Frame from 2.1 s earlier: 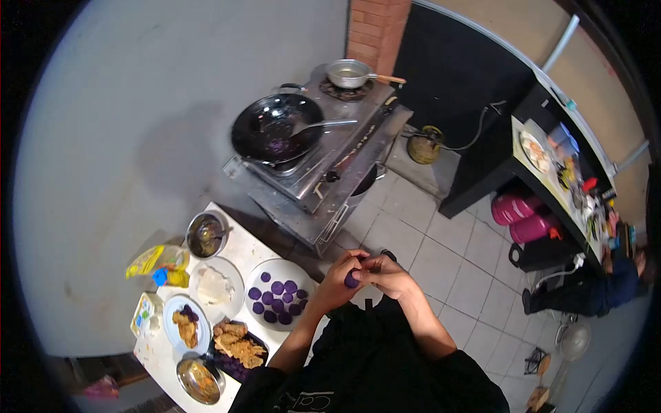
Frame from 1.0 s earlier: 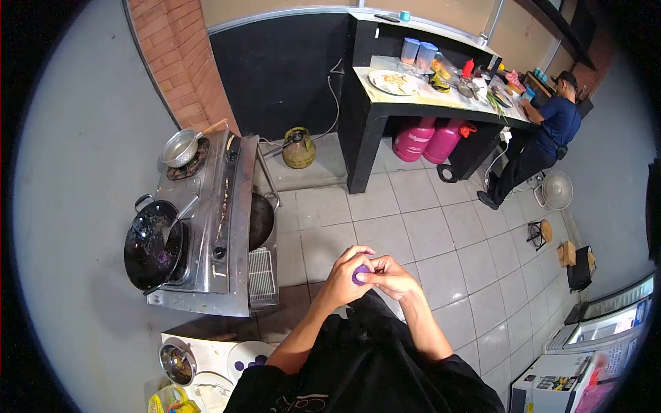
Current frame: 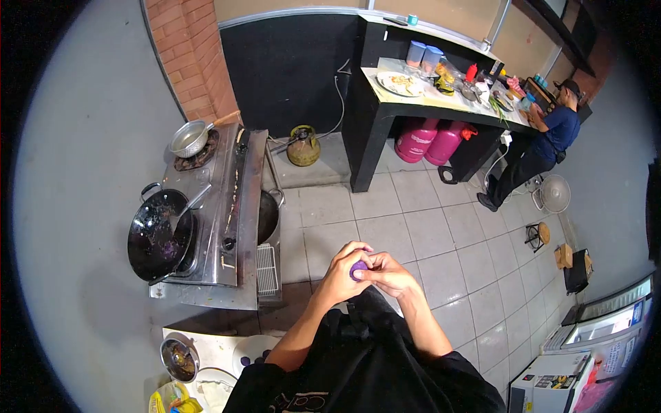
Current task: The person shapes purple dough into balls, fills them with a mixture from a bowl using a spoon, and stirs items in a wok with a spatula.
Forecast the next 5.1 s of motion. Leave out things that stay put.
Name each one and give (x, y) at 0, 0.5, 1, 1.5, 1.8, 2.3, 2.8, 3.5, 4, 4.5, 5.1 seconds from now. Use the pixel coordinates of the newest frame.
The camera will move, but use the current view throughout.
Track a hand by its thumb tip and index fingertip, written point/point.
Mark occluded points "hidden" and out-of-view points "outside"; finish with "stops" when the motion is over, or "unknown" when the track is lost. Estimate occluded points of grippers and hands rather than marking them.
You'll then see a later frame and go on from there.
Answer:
purple dough ball: (358, 271) (340, 270) (289, 277) (293, 267) (309, 255) (330, 234) (351, 230) (266, 301) (222, 309) (233, 299) (229, 295)
metal slotted spatula: (186, 208) (186, 208) (186, 208) (186, 208) (186, 208) (186, 208) (186, 208) (186, 208) (186, 208) (186, 213) (157, 207)
left hand: (373, 273)/(366, 265) (352, 269)/(345, 265) (302, 273)/(291, 269) (308, 262)/(297, 259) (325, 249)/(314, 247) (347, 232)/(338, 225) (367, 229)/(358, 223) (280, 297)/(264, 290) (220, 291)/(220, 299) (220, 301)/(225, 298) (220, 299)/(221, 293)
right hand: (357, 275)/(353, 270) (340, 276)/(335, 272) (290, 285)/(284, 281) (294, 269)/(288, 267) (312, 257)/(305, 255) (333, 236)/(326, 234) (353, 230)/(345, 228) (265, 305)/(261, 304) (220, 284)/(220, 285) (203, 202)/(198, 189) (156, 203)/(153, 197)

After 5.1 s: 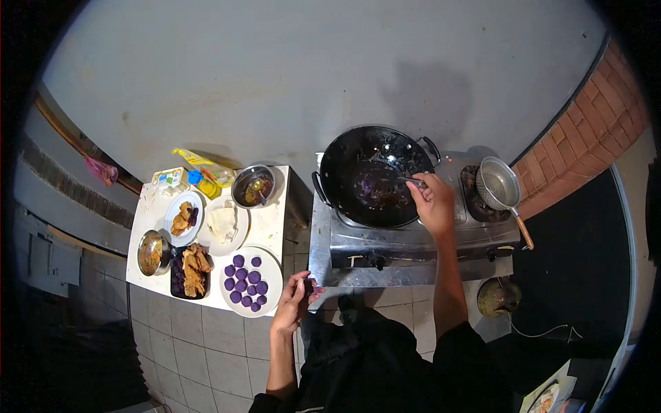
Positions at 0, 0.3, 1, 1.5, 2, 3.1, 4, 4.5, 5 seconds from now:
purple dough ball: (307, 288) (284, 289) (285, 287) (287, 285) (284, 288) (297, 284) (302, 282) (309, 282) (313, 278)
metal slotted spatula: (407, 179) (416, 189) (401, 179) (401, 181) (380, 159) (390, 180) (390, 182) (409, 184) (413, 180)
left hand: (300, 279)/(310, 275) (269, 277)/(289, 286) (271, 271)/(288, 276) (273, 269)/(290, 276) (272, 272)/(288, 277) (283, 270)/(295, 270) (294, 271)/(304, 275) (298, 271)/(312, 273) (299, 263)/(316, 271)
right hand: (409, 185)/(416, 178) (433, 168)/(438, 179) (424, 161)/(426, 174) (423, 167)/(419, 182) (397, 142)/(401, 155) (410, 169)/(407, 178) (412, 168)/(407, 182) (443, 175)/(435, 188) (425, 195)/(426, 185)

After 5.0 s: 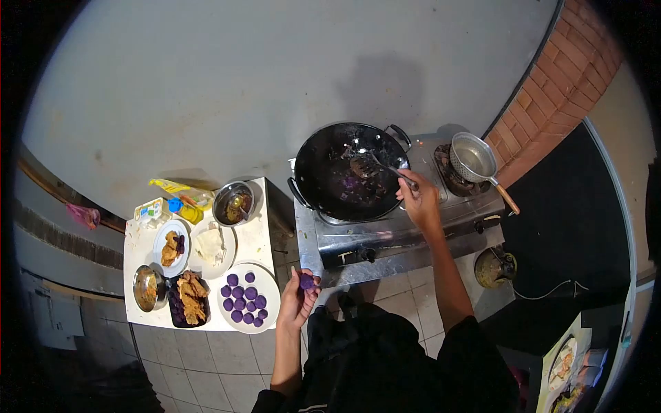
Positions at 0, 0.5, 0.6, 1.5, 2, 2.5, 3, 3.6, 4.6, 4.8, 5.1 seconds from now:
purple dough ball: (307, 282) (313, 284) (317, 286) (322, 292) (321, 292) (325, 289) (339, 272) (379, 319) outside outside outside
metal slotted spatula: (386, 168) (386, 179) (386, 179) (387, 180) (371, 182) (373, 188) (377, 192) stops
left hand: (291, 270)/(308, 274) (300, 271)/(317, 276) (305, 272)/(321, 278) (310, 279)/(325, 276) (306, 283)/(324, 280) (311, 283)/(326, 275) (327, 270)/(340, 258) (372, 314)/(387, 305) outside outside outside
right hand: (401, 181)/(400, 171) (395, 201)/(393, 188) (397, 204)/(394, 190) (399, 204)/(396, 190) (387, 207)/(384, 191) (393, 218)/(403, 206) (411, 216)/(418, 209) (434, 312)/(436, 311) outside outside outside

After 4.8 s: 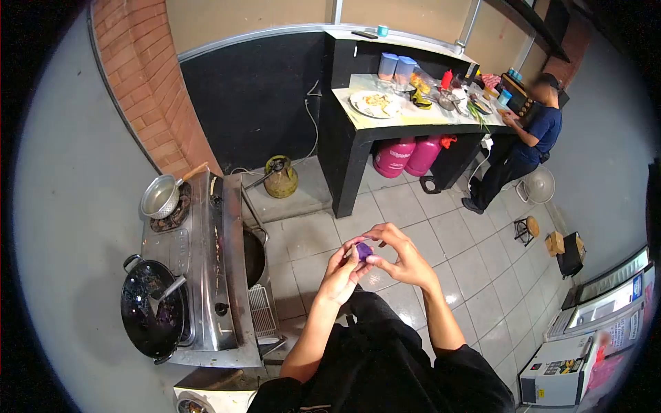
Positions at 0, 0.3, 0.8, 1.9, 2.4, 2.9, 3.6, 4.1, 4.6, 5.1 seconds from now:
purple dough ball: (362, 251) (367, 261) (362, 268) (345, 273) (338, 265) (293, 263) (251, 210) (242, 206) (210, 272) (233, 358)
left hand: (353, 249)/(363, 241) (354, 255)/(365, 250) (353, 266)/(364, 260) (338, 272)/(347, 264) (325, 261)/(341, 256) (279, 263)/(291, 255) (246, 218)/(252, 210) (237, 211)/(241, 203) (210, 281)/(206, 274) (228, 363)/(231, 359)
right hand: (369, 261)/(369, 236) (368, 277)/(362, 249) (364, 283)/(361, 260) (348, 287)/(340, 264) (344, 286)/(333, 253) (299, 277)/(279, 256) (258, 217)/(242, 206) (249, 211)/(230, 201) (220, 271)/(195, 270) (237, 356)/(225, 357)

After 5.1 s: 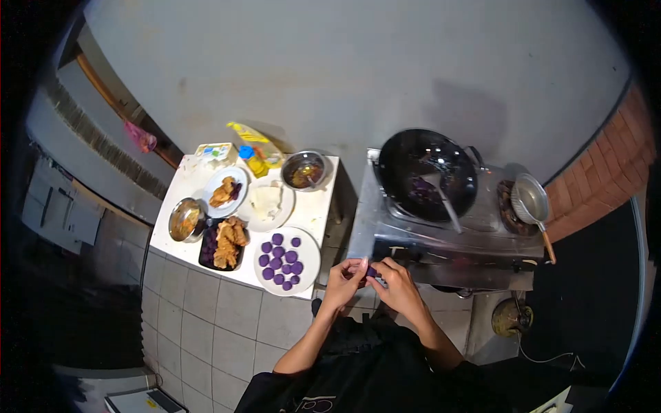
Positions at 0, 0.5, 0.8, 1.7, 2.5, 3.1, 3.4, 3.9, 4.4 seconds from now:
purple dough ball: (370, 272) (299, 276) (284, 275) (282, 264) (277, 275) (292, 280) (289, 287) (293, 288) (296, 283)
left hand: (365, 262)/(368, 264) (292, 272)/(297, 271) (281, 270)/(286, 269) (279, 274)/(283, 256) (284, 284)/(294, 264) (296, 285)/(311, 272) (294, 290)/(307, 277) (282, 293)/(294, 274) (291, 281)/(295, 274)
right hand: (372, 279)/(374, 266) (298, 282)/(300, 280) (286, 277)/(289, 274) (283, 267)/(282, 270) (279, 277)/(274, 272) (289, 285)/(286, 277) (289, 291)/(285, 286) (288, 293)/(293, 292) (292, 286)/(296, 287)

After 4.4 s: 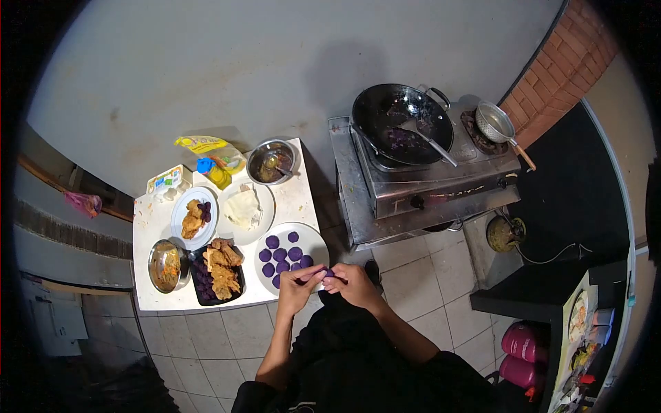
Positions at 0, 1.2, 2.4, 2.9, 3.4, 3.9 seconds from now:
purple dough ball: (327, 275) (352, 258) (465, 236) (416, 256) (362, 296) (352, 286)
left hand: (322, 275)/(321, 265) (352, 263)/(352, 243) (470, 242)/(462, 207) (422, 252)/(397, 225) (359, 296)/(335, 285) (349, 286)/(330, 273)
right hand: (326, 279)/(328, 279) (351, 273)/(355, 244) (457, 247)/(461, 224) (403, 263)/(406, 254) (357, 309)/(351, 300) (355, 297)/(339, 285)

